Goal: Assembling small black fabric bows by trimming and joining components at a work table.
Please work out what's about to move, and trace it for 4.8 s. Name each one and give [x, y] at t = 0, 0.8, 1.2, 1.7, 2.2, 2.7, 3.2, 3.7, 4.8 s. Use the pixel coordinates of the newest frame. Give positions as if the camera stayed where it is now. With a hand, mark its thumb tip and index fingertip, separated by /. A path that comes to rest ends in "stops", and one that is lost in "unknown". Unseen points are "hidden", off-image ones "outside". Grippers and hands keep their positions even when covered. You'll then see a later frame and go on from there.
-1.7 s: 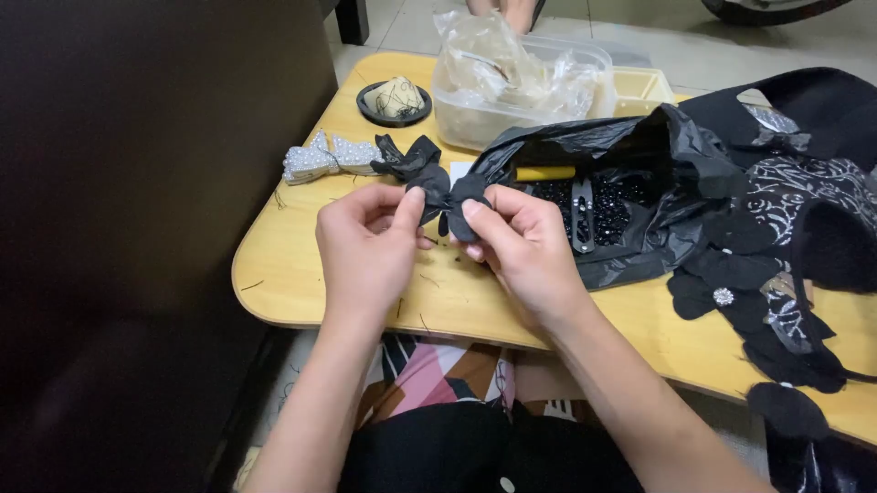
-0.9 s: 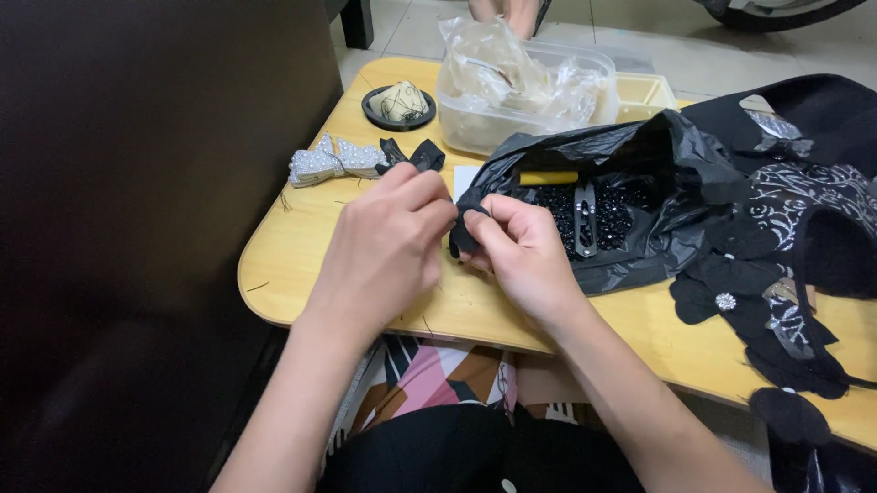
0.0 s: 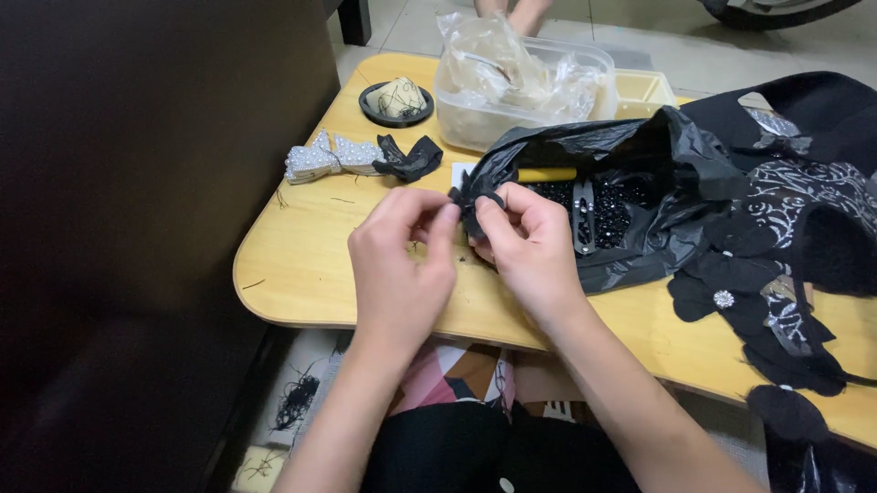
black fabric bow with rhinestone band: [473, 205] [443, 200] [455, 212] [463, 212] [441, 189] [452, 186] [451, 187] [436, 211] [436, 216]
left hand: [453, 209]/[455, 210] [429, 189]/[439, 185] [446, 195]/[453, 194] [449, 198]/[459, 198] [431, 209]/[460, 204] [465, 209]/[458, 216] [448, 205]/[448, 197] [411, 192]/[421, 197] [416, 197]/[422, 203]
right hand: [478, 201]/[469, 222] [470, 201]/[458, 180] [466, 201]/[469, 197] [476, 192]/[478, 204] [469, 180]/[467, 193] [482, 194]/[508, 170] [481, 197]/[510, 173] [451, 208]/[456, 190] [443, 208]/[444, 213]

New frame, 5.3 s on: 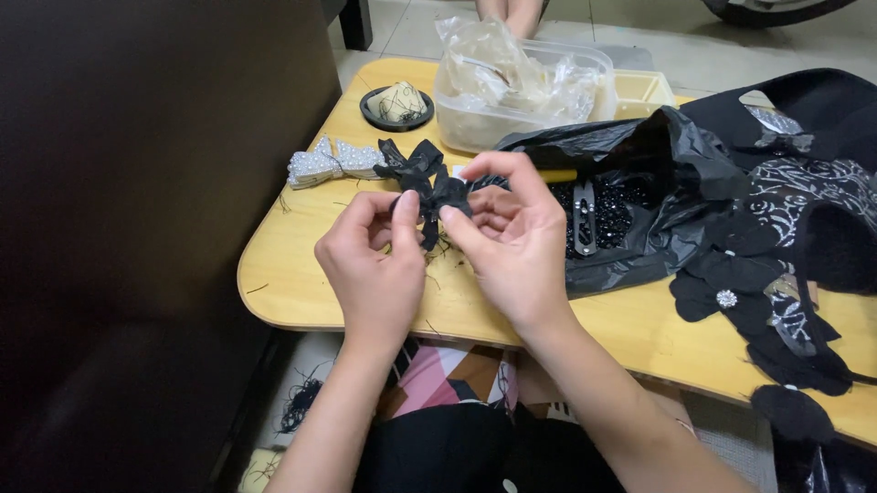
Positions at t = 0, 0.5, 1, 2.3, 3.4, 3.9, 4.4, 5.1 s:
black fabric bow with rhinestone band: [433, 205] [425, 208] [430, 217] [456, 209] [453, 189] [467, 207] [477, 214] [468, 220]
metal thread snips: [584, 218] [584, 218] [584, 218] [584, 218] [584, 218] [584, 218] [584, 218] [591, 185]
left hand: [406, 194]/[413, 203] [402, 190]/[414, 206] [409, 195]/[426, 213] [471, 224]/[454, 197] [444, 193]/[448, 202] [471, 212]/[467, 203] [477, 222]/[469, 218] [477, 223]/[473, 209]
right hand: [449, 211]/[468, 170] [442, 212]/[430, 202] [442, 215]/[460, 231] [475, 191]/[466, 195] [450, 223]/[489, 196] [479, 180]/[479, 181] [487, 199]/[486, 209] [602, 191]/[610, 203]

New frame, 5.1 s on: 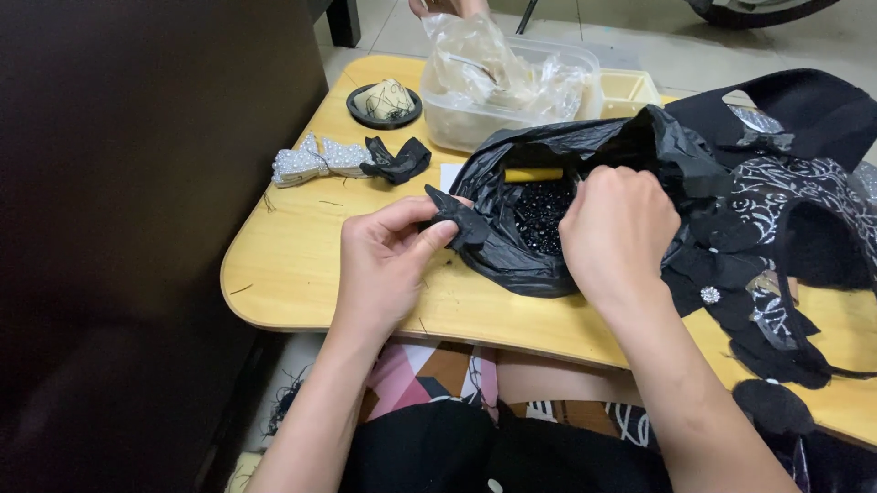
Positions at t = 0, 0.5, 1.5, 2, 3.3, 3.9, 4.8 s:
black fabric bow with rhinestone band: [455, 219] [443, 216] [455, 225] [457, 222] [459, 230] [454, 212] [438, 200]
metal thread snips: [577, 183] [485, 210] [462, 209] [483, 203] [505, 209] [502, 196] [525, 212]
left hand: [464, 223]/[460, 208] [437, 213]/[443, 206] [450, 222]/[452, 214] [455, 221]/[460, 220] [466, 237]/[455, 238] [451, 221]/[455, 210] [435, 212]/[439, 204]
right hand: [589, 190]/[597, 202] [489, 208]/[481, 226] [477, 214]/[464, 212] [493, 207]/[482, 203] [512, 218]/[502, 207] [470, 185]/[472, 194] [457, 199]/[469, 192]

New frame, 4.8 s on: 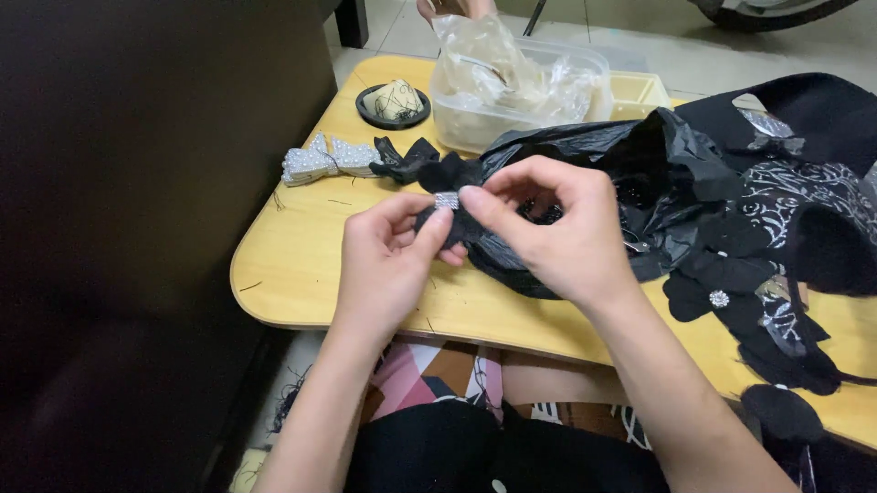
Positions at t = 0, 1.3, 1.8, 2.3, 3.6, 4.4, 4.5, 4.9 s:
black fabric bow with rhinestone band: [448, 200] [418, 225] [427, 219] [430, 232] [428, 213] [429, 226] [435, 220] [446, 227]
metal thread snips: [537, 211] [595, 227] stops
left hand: [445, 212]/[448, 204] [425, 225]/[430, 227] [434, 221]/[428, 221] [435, 233]/[436, 233] [436, 212]/[410, 231] [436, 225]/[414, 248] [442, 224]/[431, 236] [448, 224]/[436, 238]
right hand: [468, 199]/[480, 191] [440, 212]/[434, 218] [445, 211]/[448, 215] [446, 218]/[457, 227] [466, 184]/[471, 199] [458, 209]/[458, 217] [458, 208]/[460, 210] [460, 207]/[458, 206]

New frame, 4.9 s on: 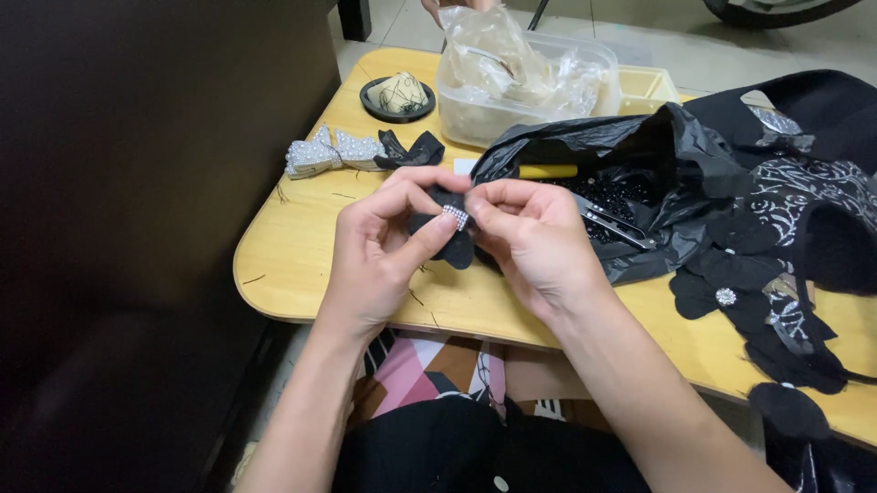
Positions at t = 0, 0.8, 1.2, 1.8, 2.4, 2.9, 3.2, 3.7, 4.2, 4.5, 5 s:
black fabric bow with rhinestone band: [452, 222] [439, 206] [438, 214] [446, 214] [427, 203] [433, 203] [439, 201] [449, 205] [447, 202] [427, 201] [441, 206]
metal thread snips: [615, 225] [577, 201] [484, 193] [464, 204] [454, 199] [456, 196] [456, 194] [464, 198] [461, 198] [506, 169] [503, 174]
left hand: [455, 219]/[443, 234] [436, 199]/[435, 199] [439, 205]/[437, 206] [450, 207]/[447, 211] [426, 194]/[424, 195] [436, 193]/[432, 200] [445, 196]/[438, 205] [451, 197]/[446, 208] [449, 197]/[445, 206] [431, 193]/[425, 197] [430, 220]/[433, 206]
right hand: [466, 202]/[464, 201] [592, 206]/[592, 208] [491, 182]/[483, 211] [469, 197]/[466, 221] [458, 200]/[454, 238] [464, 199]/[459, 237] [464, 195]/[457, 231] [471, 191]/[465, 219] [467, 193]/[461, 214] [508, 171]/[492, 204] [461, 182]/[468, 211]

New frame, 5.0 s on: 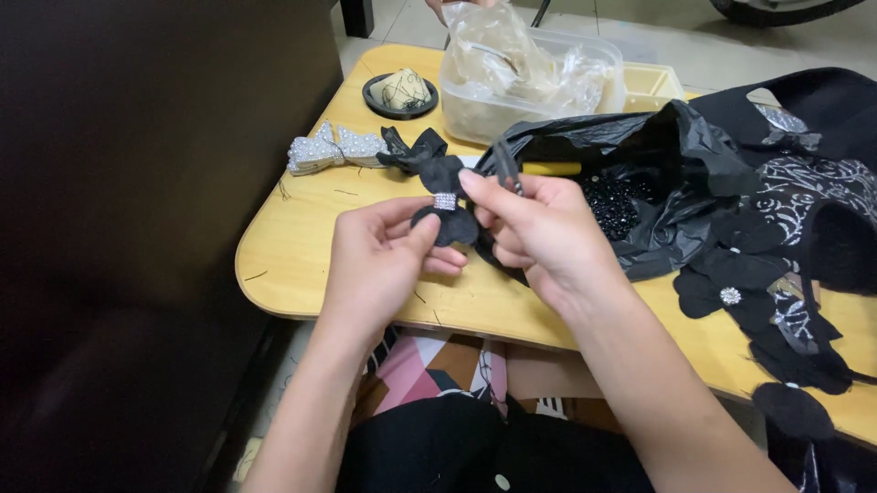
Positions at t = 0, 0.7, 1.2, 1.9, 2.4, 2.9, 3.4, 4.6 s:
black fabric bow with rhinestone band: [444, 203] [458, 200] [448, 205] [466, 216] [512, 209] [686, 208] [842, 231] hidden
metal thread snips: [507, 170] [541, 172] [530, 181] [619, 228] stops
left hand: [433, 216]/[436, 203] [432, 228]/[411, 206] [463, 193]/[458, 185] [497, 246]/[454, 186] [492, 202]/[490, 211] [660, 212]/[623, 202] [762, 159]/[768, 184] [498, 191]/[458, 218]
right hand: [465, 178]/[471, 207] [482, 186]/[482, 209] [469, 191]/[474, 205] [470, 192]/[476, 200] [505, 200]/[517, 223] [717, 201]/[726, 230] [874, 219]/[839, 244] [639, 170]/[655, 149]

